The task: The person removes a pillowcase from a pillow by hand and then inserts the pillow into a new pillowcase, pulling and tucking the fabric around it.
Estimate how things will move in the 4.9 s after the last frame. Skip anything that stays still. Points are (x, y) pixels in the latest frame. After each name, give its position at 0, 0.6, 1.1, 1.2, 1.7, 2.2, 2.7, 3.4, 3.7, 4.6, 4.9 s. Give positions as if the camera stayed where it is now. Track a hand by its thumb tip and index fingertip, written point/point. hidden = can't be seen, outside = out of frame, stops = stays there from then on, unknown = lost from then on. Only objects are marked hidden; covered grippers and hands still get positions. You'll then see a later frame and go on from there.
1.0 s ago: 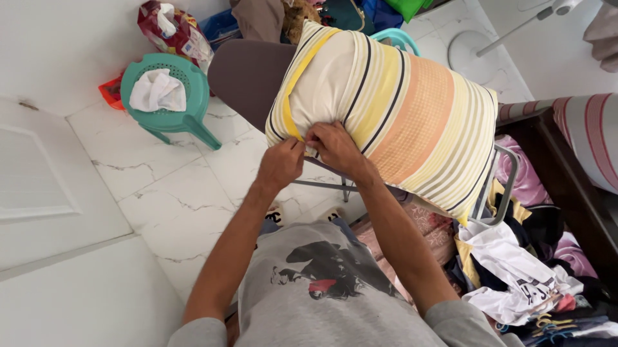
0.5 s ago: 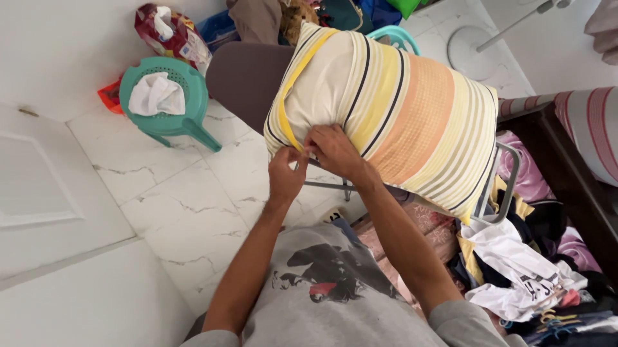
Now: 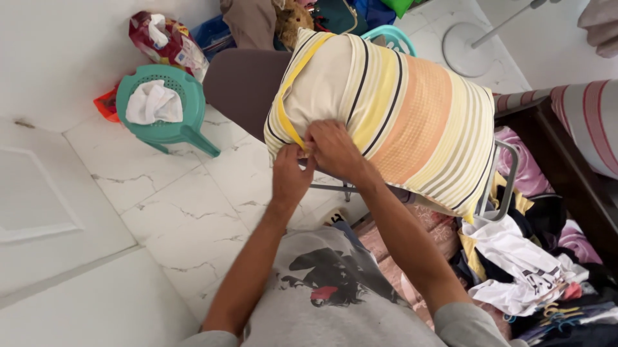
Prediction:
pillow in yellow and orange striped pillowcase: (383, 118) (379, 114) (383, 113) (384, 114) (380, 114) (382, 117) (379, 126) (388, 137) (388, 140) (375, 161) (374, 164)
left hand: (309, 153)/(303, 152) (308, 160)/(301, 159) (314, 158)/(308, 162) (312, 161)/(306, 165) (313, 155)/(300, 152) (315, 155)/(307, 161) (303, 168)/(297, 170) (309, 155)/(306, 163) (308, 166)/(304, 176) (305, 174)/(300, 180) (303, 186)/(297, 189)
right hand: (310, 145)/(310, 141) (311, 135)/(313, 132) (316, 141)/(318, 136) (317, 139)/(319, 135) (309, 147)/(308, 144) (315, 142)/(315, 139) (308, 124)/(312, 119) (310, 140)/(312, 136) (308, 137)/(310, 135) (315, 148)/(313, 145) (336, 82)/(338, 81)

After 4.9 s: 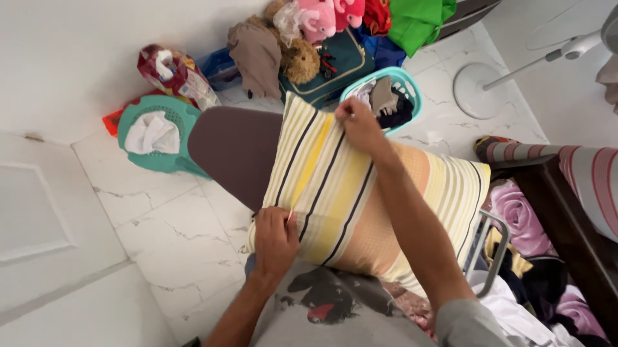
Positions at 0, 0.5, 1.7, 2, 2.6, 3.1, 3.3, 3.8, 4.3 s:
pillow in yellow and orange striped pillowcase: (369, 198) (371, 193) (358, 186) (344, 177) (362, 139) (365, 143) (356, 127) (352, 140) (371, 148)
left hand: (296, 213)/(290, 215) (325, 121)/(318, 117) (292, 106)/(280, 99) (286, 101)/(280, 103) (341, 112)/(347, 89) (327, 95)/(305, 59) (315, 84)/(311, 59) (272, 101)/(279, 95) (316, 112)/(310, 75)
right hand: (340, 113)/(342, 113) (331, 122)/(336, 120) (371, 120)/(378, 117) (451, 171)/(448, 177) (393, 164)/(414, 152) (454, 189)/(448, 203) (453, 189)/(442, 195) (428, 202)/(436, 195) (434, 193)/(453, 202)

